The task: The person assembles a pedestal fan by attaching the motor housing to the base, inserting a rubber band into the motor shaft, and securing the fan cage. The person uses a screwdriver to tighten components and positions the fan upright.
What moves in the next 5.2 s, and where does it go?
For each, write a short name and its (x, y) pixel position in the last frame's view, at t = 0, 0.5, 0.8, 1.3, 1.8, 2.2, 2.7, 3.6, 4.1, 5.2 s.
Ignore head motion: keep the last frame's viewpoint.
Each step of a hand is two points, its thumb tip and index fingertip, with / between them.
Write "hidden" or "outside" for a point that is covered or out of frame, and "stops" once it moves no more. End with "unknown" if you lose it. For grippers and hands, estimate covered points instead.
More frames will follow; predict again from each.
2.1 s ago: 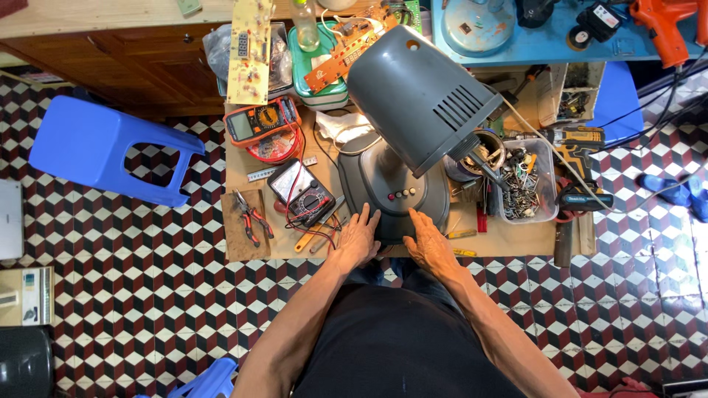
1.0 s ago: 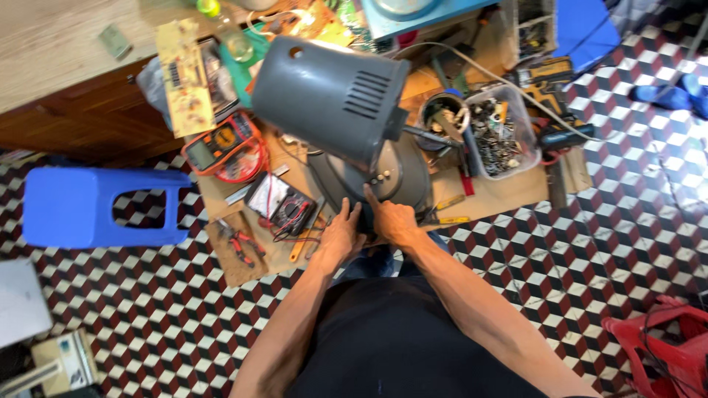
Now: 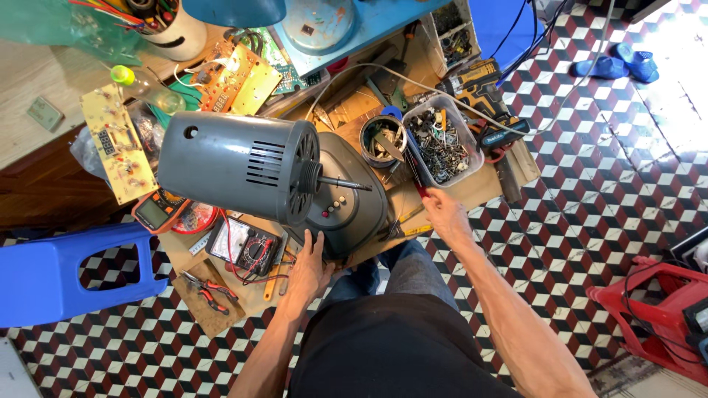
gray table fan without blades: (277, 182) (259, 200) (258, 190) (267, 235) (278, 228) (286, 223) (286, 222) (286, 228) (288, 226) (287, 215)
flat dark green abrasive strip: (388, 146) (393, 157) (398, 171) (428, 242) (430, 213) (427, 210) (433, 207) (443, 224) (407, 215) hidden
left hand: (336, 261)/(323, 225) (331, 265)/(316, 231) (331, 261)/(315, 230) (264, 295)/(245, 272) (308, 264)/(258, 173) (314, 268)/(275, 171) (316, 269)/(277, 175) (312, 271)/(270, 180) (309, 269)/(268, 179) (308, 274)/(268, 175)
right hand: (420, 188)/(423, 180) (379, 167)/(393, 157) (379, 168)/(382, 172) (407, 255)/(397, 249) (418, 218)/(409, 205) (403, 219)/(400, 209) (408, 219)/(404, 214) (433, 239)/(411, 246) (398, 236)/(381, 241) (401, 218)/(390, 210)

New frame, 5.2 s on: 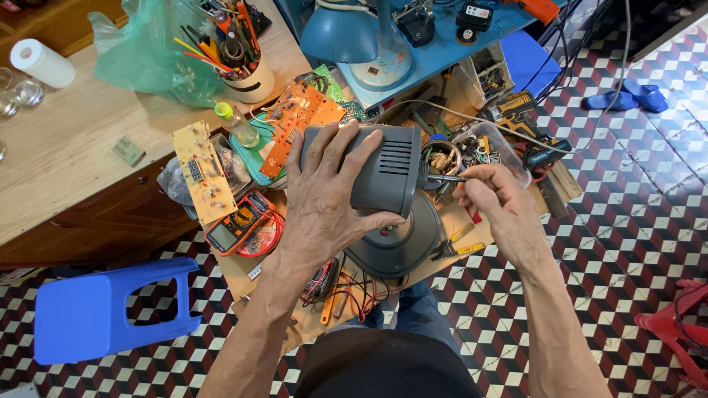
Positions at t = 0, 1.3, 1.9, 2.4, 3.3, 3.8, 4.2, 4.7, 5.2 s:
right hand: (478, 181)/(462, 180) (465, 170)/(461, 200) (480, 158)/(468, 206) (466, 184)/(462, 189) (461, 184)/(458, 178) (480, 167)/(454, 214) (393, 267)/(391, 263) (392, 264)/(392, 258) (402, 267)/(399, 254)

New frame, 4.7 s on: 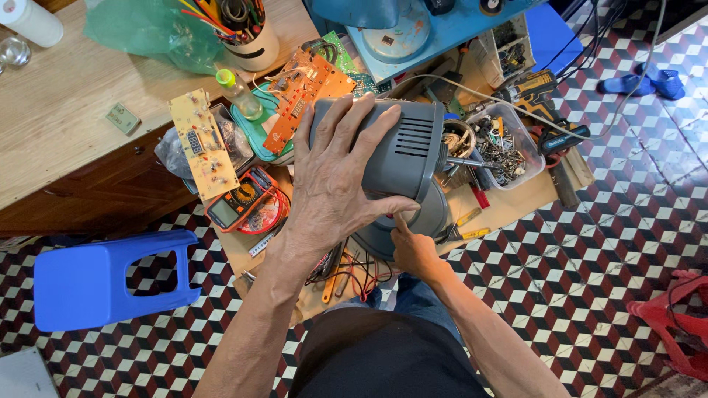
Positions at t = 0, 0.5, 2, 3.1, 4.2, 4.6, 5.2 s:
gray table fan without blades: (385, 166) (388, 162) (388, 154) (402, 133) (383, 146) (385, 137) (379, 127)
left hand: (413, 218)/(395, 111) (415, 216)/(398, 111) (387, 162)/(339, 70) (368, 255)/(356, 241) (389, 204)/(377, 197) (394, 213)/(379, 199) (404, 234)/(378, 203)
right hand: (398, 248)/(398, 242) (409, 252)/(406, 239) (445, 264)/(444, 260) (427, 217)/(427, 200) (422, 220)/(410, 193) (423, 219)/(408, 194) (421, 215)/(404, 190)

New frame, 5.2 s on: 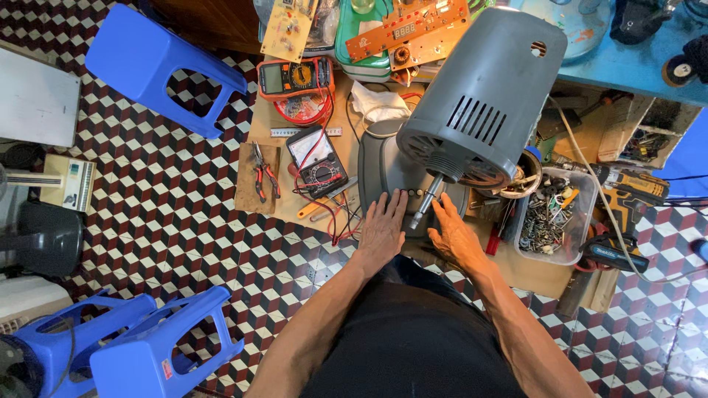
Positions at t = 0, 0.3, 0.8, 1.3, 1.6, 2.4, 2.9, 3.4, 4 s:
gray table fan without blades: (462, 127) (459, 125) (454, 120) (452, 120) (453, 118) (452, 125) (450, 124) (449, 125) (444, 136)
left hand: (403, 234)/(403, 192) (402, 234)/(403, 193) (402, 229)/(403, 191) (401, 235)/(402, 192) (400, 234)/(401, 192) (434, 226)/(470, 230) (452, 220)/(468, 234) (463, 226)/(472, 232) (424, 240)/(410, 252)
right hand: (430, 232)/(435, 199) (431, 232)/(432, 200) (429, 230)/(435, 199) (431, 231)/(436, 201) (430, 231)/(436, 199) (433, 224)/(433, 205) (442, 214)/(428, 214) (433, 221)/(425, 214) (481, 256)/(464, 245)

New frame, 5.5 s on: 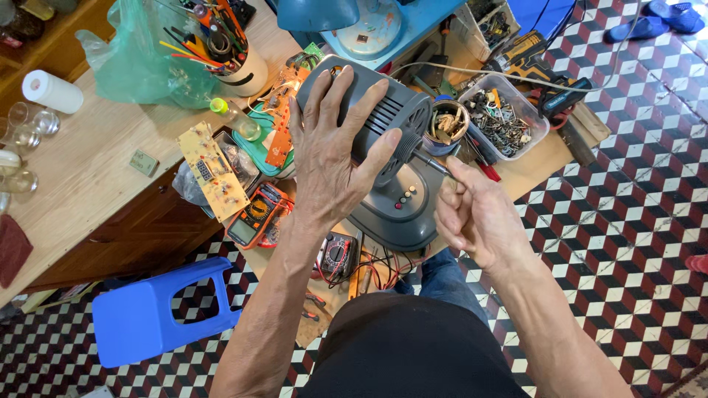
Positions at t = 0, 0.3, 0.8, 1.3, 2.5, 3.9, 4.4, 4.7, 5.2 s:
left hand: (397, 140)/(383, 88) (395, 141)/(382, 88) (402, 144)/(382, 87) (403, 142)/(381, 86) (405, 140)/(383, 85) (411, 133)/(382, 78) (412, 133)/(382, 76) (407, 131)/(381, 79) (373, 117)/(344, 69)
right hand: (457, 157)/(454, 201) (443, 183)/(456, 176) (448, 179)/(450, 181) (446, 176)/(444, 177) (484, 158)/(454, 221) (471, 146)/(462, 197) (449, 161)/(453, 153) (473, 146)/(445, 195) (463, 160)/(453, 192)

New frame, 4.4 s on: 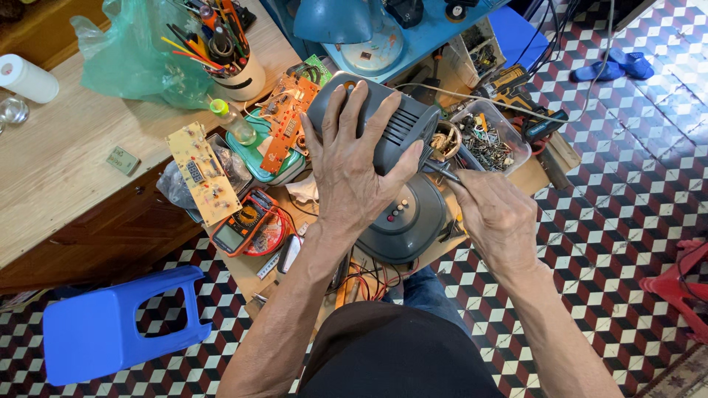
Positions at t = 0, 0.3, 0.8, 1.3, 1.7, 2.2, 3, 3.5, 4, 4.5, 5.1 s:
gray table fan without blades: (378, 153) (380, 152) (385, 160) (380, 160) (388, 151) (363, 141) stops
left hand: (421, 154)/(397, 100) (418, 152)/(397, 102) (388, 136)/(363, 90) (360, 115)/(350, 87) (350, 115)/(336, 92) (348, 248)/(335, 252) (406, 247)/(386, 256) (422, 220)/(409, 219) (419, 153)/(434, 162) (411, 172)/(394, 176) (420, 179)/(405, 178)
right hand: (453, 182)/(457, 175) (473, 170)/(444, 214) (463, 182)/(451, 211) (461, 186)/(456, 197) (484, 184)/(472, 205) (483, 168)/(471, 156) (491, 168)/(484, 169) (472, 154)/(461, 138) (470, 134)/(469, 132) (448, 117)/(439, 114) (429, 143)/(414, 142)

